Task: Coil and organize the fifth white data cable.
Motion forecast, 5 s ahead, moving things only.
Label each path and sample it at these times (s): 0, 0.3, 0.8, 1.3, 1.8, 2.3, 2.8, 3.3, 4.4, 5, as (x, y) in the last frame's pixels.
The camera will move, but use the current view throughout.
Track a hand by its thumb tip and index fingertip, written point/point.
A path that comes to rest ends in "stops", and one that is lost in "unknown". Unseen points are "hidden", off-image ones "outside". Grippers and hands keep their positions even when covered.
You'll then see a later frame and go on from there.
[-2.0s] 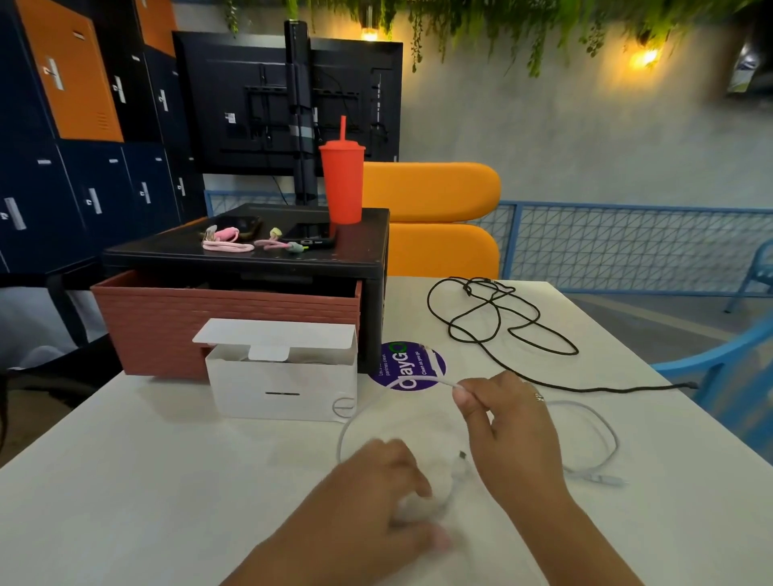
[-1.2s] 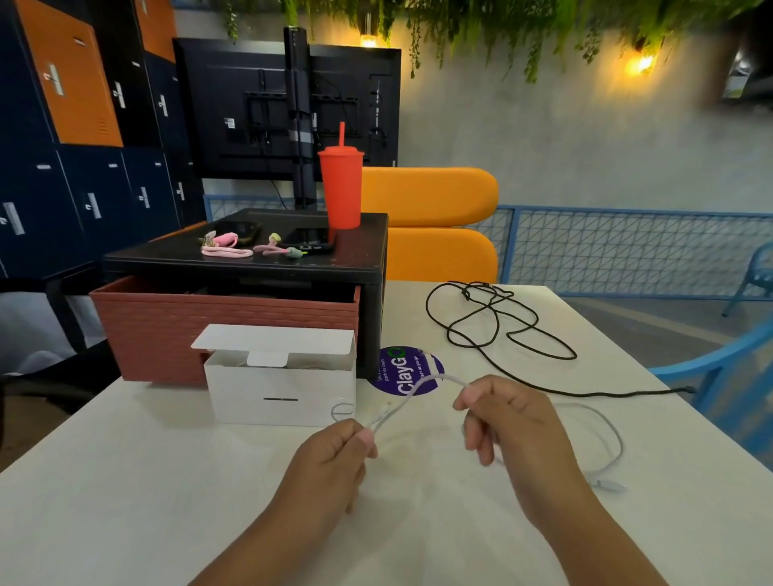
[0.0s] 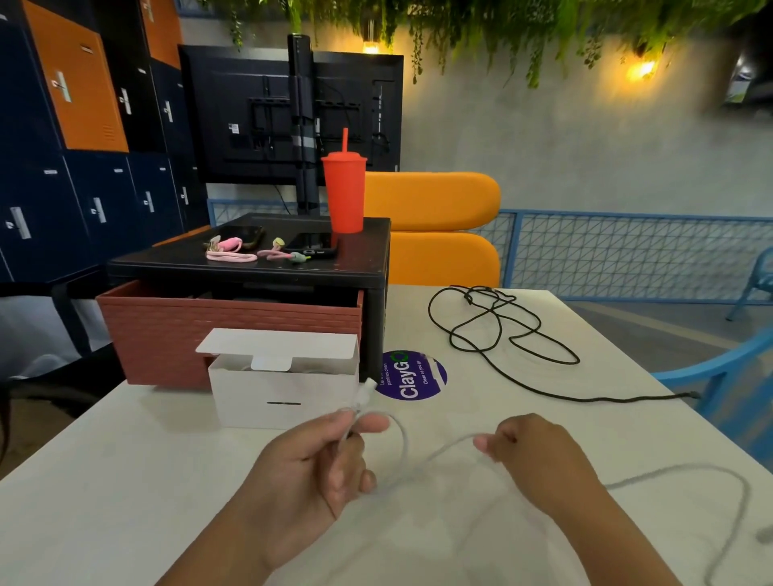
white data cable: (405, 465) (405, 448) (361, 449) (369, 460) (410, 476) (363, 457) (347, 442) (378, 461) (348, 446) (360, 440)
left hand: (375, 427)/(393, 437) (389, 444)/(417, 451) (350, 412)/(386, 409) (343, 423)/(374, 399) (400, 464)/(431, 473) (355, 416)/(389, 423) (311, 408)/(345, 384) (363, 421)/(399, 430) (346, 404)/(389, 412) (348, 413)/(324, 436)
right hand: (475, 427)/(506, 458) (452, 396)/(471, 429) (371, 468)/(354, 465) (445, 481)/(466, 509) (459, 400)/(467, 428) (386, 469)/(360, 478) (447, 472)/(442, 502) (464, 411)/(460, 420) (346, 480)/(325, 448) (380, 469)/(414, 504)

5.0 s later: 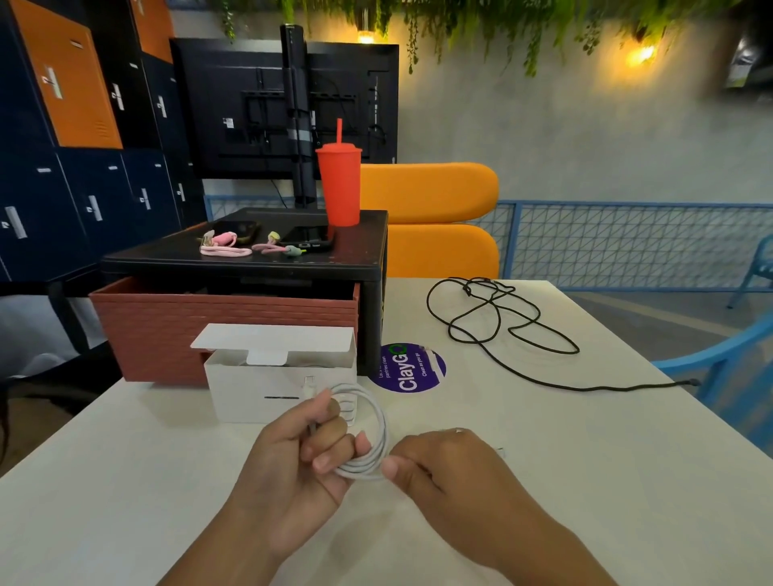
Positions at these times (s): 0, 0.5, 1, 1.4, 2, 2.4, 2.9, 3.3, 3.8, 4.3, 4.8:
white data cable: (356, 433) (379, 459) (383, 509) (395, 494) (398, 476) (403, 480) (417, 442) (417, 427) (362, 480) (394, 448) (396, 459)
left hand: (343, 405)/(320, 429) (384, 454)/(352, 461) (386, 499)/(393, 490) (388, 458)/(385, 477) (390, 439)/(399, 451) (389, 410)/(372, 473) (401, 405)/(413, 433) (374, 401)/(407, 444) (370, 417)/(401, 436) (383, 434)/(387, 454) (383, 453)/(402, 461)
right hand: (376, 461)/(412, 495) (390, 434)/(366, 409) (391, 451)/(350, 418) (391, 454)/(366, 445) (386, 449)/(368, 431) (383, 432)/(381, 415) (385, 408)/(384, 425) (399, 410)/(405, 387) (366, 449)/(354, 421) (374, 446)/(369, 388) (415, 428)/(385, 424)

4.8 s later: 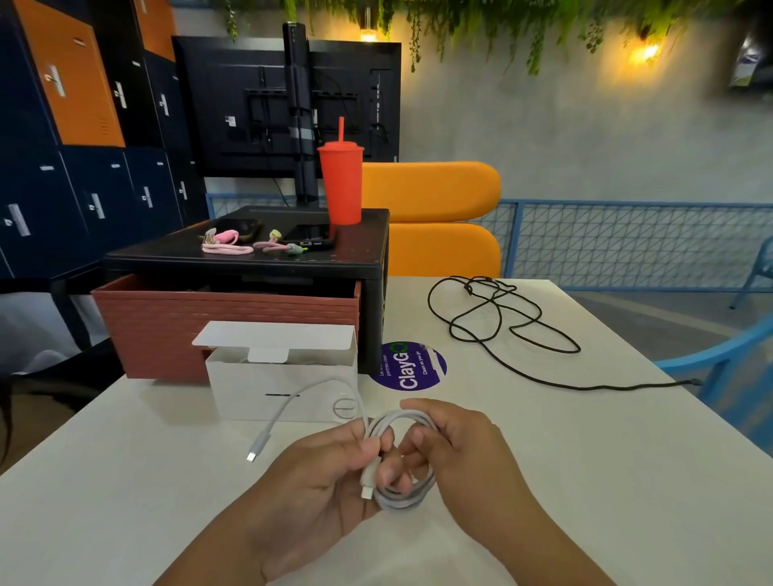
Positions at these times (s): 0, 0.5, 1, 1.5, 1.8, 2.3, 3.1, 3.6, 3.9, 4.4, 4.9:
white data cable: (396, 457) (383, 449) (390, 472) (391, 474) (373, 444) (406, 470) (370, 449) (371, 456) (368, 458) (377, 421) (416, 445)
left hand: (383, 450)/(402, 459) (362, 413)/(392, 447) (380, 426)/(376, 467) (396, 419)/(364, 471) (350, 393)/(342, 438) (388, 418)/(385, 461) (341, 391)/(346, 447) (365, 416)/(332, 454) (366, 416)/(326, 452) (334, 390)/(348, 441) (385, 414)/(401, 458)
right hand: (416, 426)/(386, 422) (398, 429)/(369, 395) (411, 449)/(366, 402) (411, 405)/(419, 424) (435, 399)/(427, 409) (434, 387)/(428, 398) (387, 426)/(378, 416) (425, 427)/(368, 436) (416, 401)/(433, 432) (434, 406)/(411, 389) (444, 400)/(436, 389)

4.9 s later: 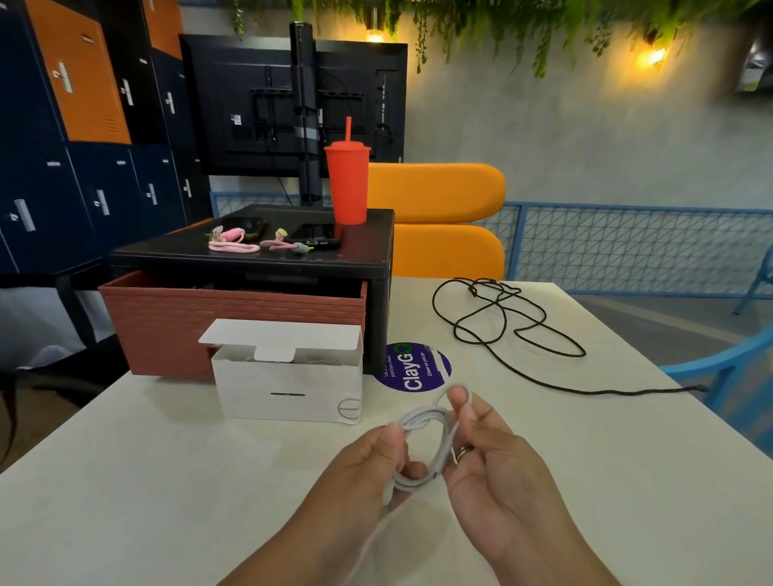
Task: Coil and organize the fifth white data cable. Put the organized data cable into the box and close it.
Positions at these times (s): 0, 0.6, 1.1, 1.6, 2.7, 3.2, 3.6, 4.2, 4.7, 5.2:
white data cable: (423, 447) (429, 453) (418, 453) (408, 454) (381, 407) (436, 464) stops
white cardboard box: (287, 377) (287, 377) (287, 377) (287, 377) (287, 377) (287, 377) (287, 377) (302, 388) (395, 394) (421, 423)
left hand: (392, 416)/(408, 460) (398, 427)/(409, 472) (392, 420)/(400, 467) (385, 410)/(394, 459) (353, 393)/(377, 398) (396, 458)/(400, 443) (261, 383)/(256, 350) (284, 400)/(257, 356) (347, 429)/(335, 361) (358, 437)/(384, 410)
right hand: (451, 402)/(444, 391) (456, 397)/(440, 382) (434, 405)/(433, 406) (427, 402)/(434, 412) (396, 434)/(398, 433) (447, 434)/(452, 438) (458, 429)/(472, 427) (456, 420)/(456, 414) (408, 453)/(402, 398) (402, 466)/(409, 426)

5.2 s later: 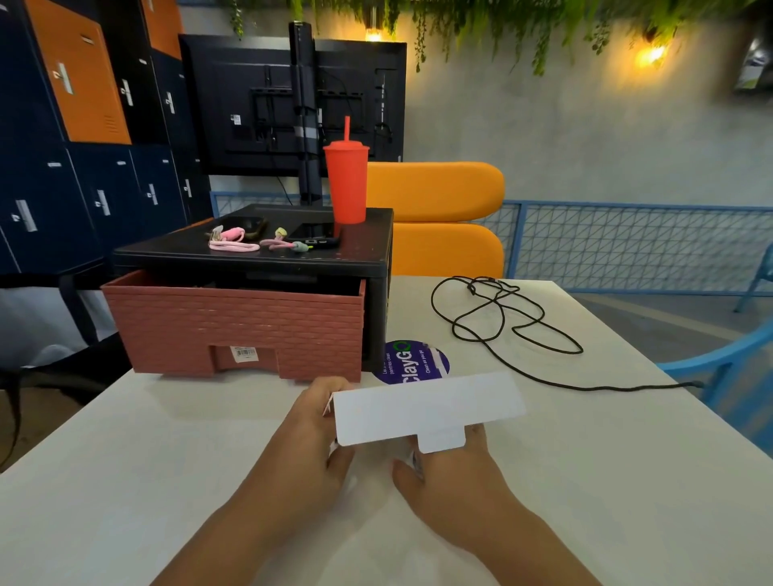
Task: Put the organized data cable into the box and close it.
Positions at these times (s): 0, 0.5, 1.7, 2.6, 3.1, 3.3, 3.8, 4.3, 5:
white data cable: (435, 455) (435, 455) (444, 372) (415, 428) hidden hidden hidden hidden hidden
white cardboard box: (417, 417) (407, 393) (416, 400) (451, 412) (424, 425) (417, 422) (409, 427) (414, 453) (411, 463)
left hand: (357, 432)/(382, 405) (349, 414)/(373, 378) (370, 436)/(396, 426) (405, 450)/(413, 425) (377, 427)/(369, 390) (358, 415)/(352, 366) (337, 402)/(336, 361) (346, 412)/(344, 393) (408, 518)/(378, 399)
right hand: (400, 460)/(407, 421) (465, 407)/(440, 391) (471, 390)/(451, 370) (436, 449)/(420, 421) (455, 400)/(437, 386) (472, 384)/(467, 354) (458, 396)/(486, 345) (463, 407)/(475, 370) (420, 424)/(442, 389)

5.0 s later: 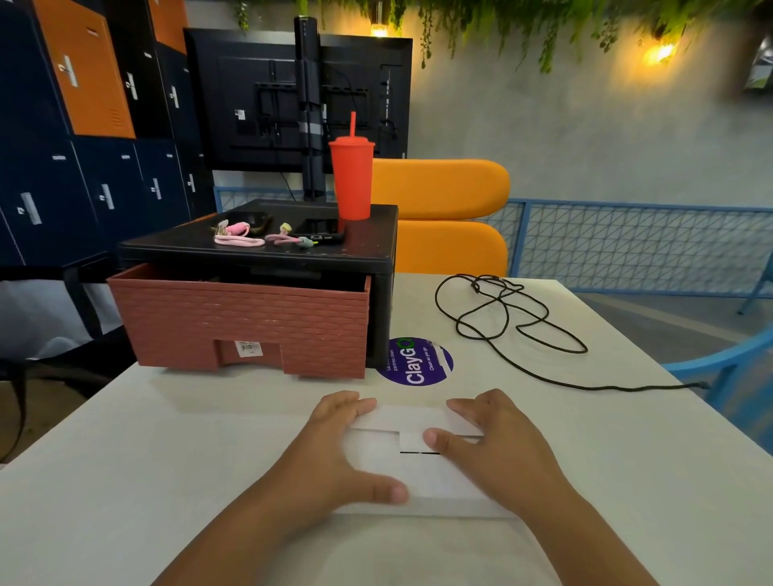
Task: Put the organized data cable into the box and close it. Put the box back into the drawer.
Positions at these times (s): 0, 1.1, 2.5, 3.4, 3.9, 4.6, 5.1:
white cardboard box: (417, 459) (425, 459) (514, 374) (497, 321) (497, 321) hidden hidden
red-brown plastic drawer: (243, 326) (243, 326) (243, 326) (243, 326) (244, 326) (203, 367) (188, 480)
left hand: (413, 514)/(383, 395) (413, 512)/(395, 399) (509, 439)/(479, 339) (350, 296)/(352, 261) (298, 291)/(308, 290) (262, 322)/(265, 338) (183, 333)/(217, 319)
right hand: (425, 421)/(446, 387) (445, 510)/(427, 392) (475, 411)/(491, 339) (492, 312)/(528, 228) (337, 255)/(349, 242) (347, 255)/(352, 242) (347, 253)/(352, 242)

